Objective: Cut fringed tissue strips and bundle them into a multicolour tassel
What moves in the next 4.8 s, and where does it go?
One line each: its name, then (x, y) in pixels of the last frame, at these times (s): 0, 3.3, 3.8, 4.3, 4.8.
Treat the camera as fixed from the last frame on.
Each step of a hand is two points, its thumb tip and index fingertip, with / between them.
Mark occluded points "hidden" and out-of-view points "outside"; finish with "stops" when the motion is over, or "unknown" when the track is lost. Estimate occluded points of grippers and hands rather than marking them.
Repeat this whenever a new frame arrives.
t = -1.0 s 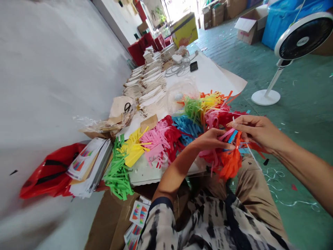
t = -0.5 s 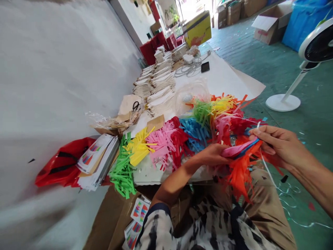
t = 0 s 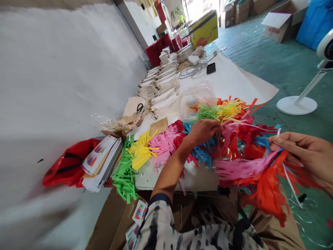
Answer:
multicolour tassel bunch on white string: (260, 177) hidden (247, 185) stops
yellow tissue tassel: (230, 109) (231, 158) (231, 157) (229, 158) (229, 159)
left hand: (217, 127)/(221, 127) (252, 151)/(246, 145) (249, 152)/(244, 147) (249, 153)/(239, 148) (242, 146)/(238, 148)

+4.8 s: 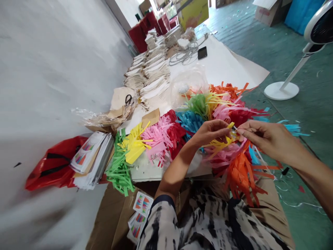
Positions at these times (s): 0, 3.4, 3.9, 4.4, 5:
multicolour tassel bunch on white string: (237, 165) hidden (237, 160) (237, 162) (233, 160)
light green tissue tassel: (198, 103) (198, 103) (197, 101) (192, 103) (220, 130)
left hand: (234, 129)/(230, 132) (201, 118)/(203, 120) (200, 110)/(200, 108) (184, 91)/(187, 88) (233, 122)/(228, 121)

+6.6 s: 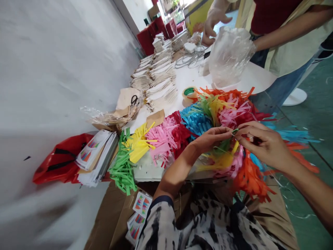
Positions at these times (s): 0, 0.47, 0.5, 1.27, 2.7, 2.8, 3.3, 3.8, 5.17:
multicolour tassel bunch on white string: (242, 169) (242, 168) (242, 169) (243, 167) (229, 169) (231, 169) (225, 163) (221, 159) (218, 160)
light green tissue tassel: (223, 146) (220, 146) (220, 146) (227, 149) (213, 148) (214, 148) (227, 148) (221, 141) (220, 141)
light blue tissue tassel: (292, 135) (292, 135) (292, 135) (292, 135) (292, 135) (292, 135) (294, 133) (288, 113) hidden
orange tissue tassel: (301, 156) (301, 156) (301, 156) (301, 156) (301, 156) (301, 156) (301, 156) (301, 156) (272, 111)
left hand: (234, 134)/(233, 135) (236, 133)/(231, 131) (236, 134)/(232, 132) (239, 127)/(239, 127) (266, 160)/(254, 157) (270, 164)/(259, 159) (256, 129)/(257, 129) (255, 109)/(252, 112) (246, 106)/(244, 108)

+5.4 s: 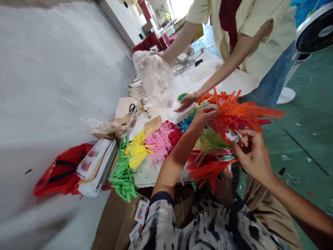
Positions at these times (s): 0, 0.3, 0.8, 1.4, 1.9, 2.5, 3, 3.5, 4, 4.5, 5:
multicolour tassel bunch on white string: (211, 160) (211, 161) (210, 164) (208, 162) stops
light green tissue tassel: (211, 140) (210, 145) (209, 145) (207, 146) (204, 148) (201, 148) (208, 146) (207, 147) (201, 148) stops
orange tissue tassel: (236, 116) (227, 120) (219, 132) (215, 134) (211, 137) (209, 137) stops
right hand: (231, 143)/(239, 132) (229, 135)/(233, 130) (225, 130)/(228, 133) (218, 132)/(219, 131) (215, 132)/(215, 130) (213, 133)/(213, 131) (214, 131)/(215, 129) (215, 132)/(217, 132) (217, 132)/(218, 131) (216, 133)/(218, 137) (217, 135)/(219, 140)

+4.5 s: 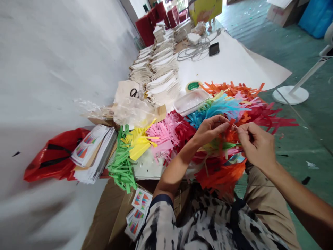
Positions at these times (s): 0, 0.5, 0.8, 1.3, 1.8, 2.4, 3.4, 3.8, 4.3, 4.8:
light green tissue tassel: (215, 147) (217, 147) (221, 147) (223, 145) (223, 145) (225, 147) (225, 146) (225, 148) hidden hidden
orange tissue tassel: (229, 133) (229, 133) (231, 133) (232, 133) (233, 132) (235, 134) (239, 132) (239, 132) (239, 134) (242, 135)
left hand: (233, 124)/(229, 126) (233, 125)/(231, 125) (236, 127)/(236, 127) (236, 127)/(231, 125) (238, 128)/(238, 127) (241, 130)/(236, 128) (243, 132)/(242, 130) (240, 130)/(240, 130) (243, 128)/(242, 125) (220, 124)/(219, 122)
right hand: (238, 132)/(239, 137) (239, 134)/(240, 140) (240, 134)/(241, 139) (241, 133)/(243, 139) (241, 132)/(242, 135) (243, 133)/(241, 133) (243, 136)/(241, 134) (244, 135)/(242, 135) (243, 132)/(242, 130) unknown

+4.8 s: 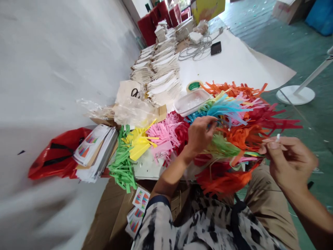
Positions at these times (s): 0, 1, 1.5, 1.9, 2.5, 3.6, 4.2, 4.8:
light green tissue tassel: hidden (224, 146) (223, 147) (226, 152) stops
light blue tissue tassel: (226, 110) (224, 111) (219, 117) (253, 126) (253, 130) (227, 141) (228, 141) (230, 144)
orange tissue tassel: (243, 137) (250, 139) (246, 138) (245, 141) (245, 144) (239, 145) (237, 142) (240, 144)
left hand: (220, 125)/(219, 123) (211, 110)/(206, 108) (207, 103)/(217, 95) (245, 126)/(250, 126) (254, 132)/(248, 131) (248, 130)/(239, 131) (248, 127)/(238, 126) (256, 134)/(251, 128)

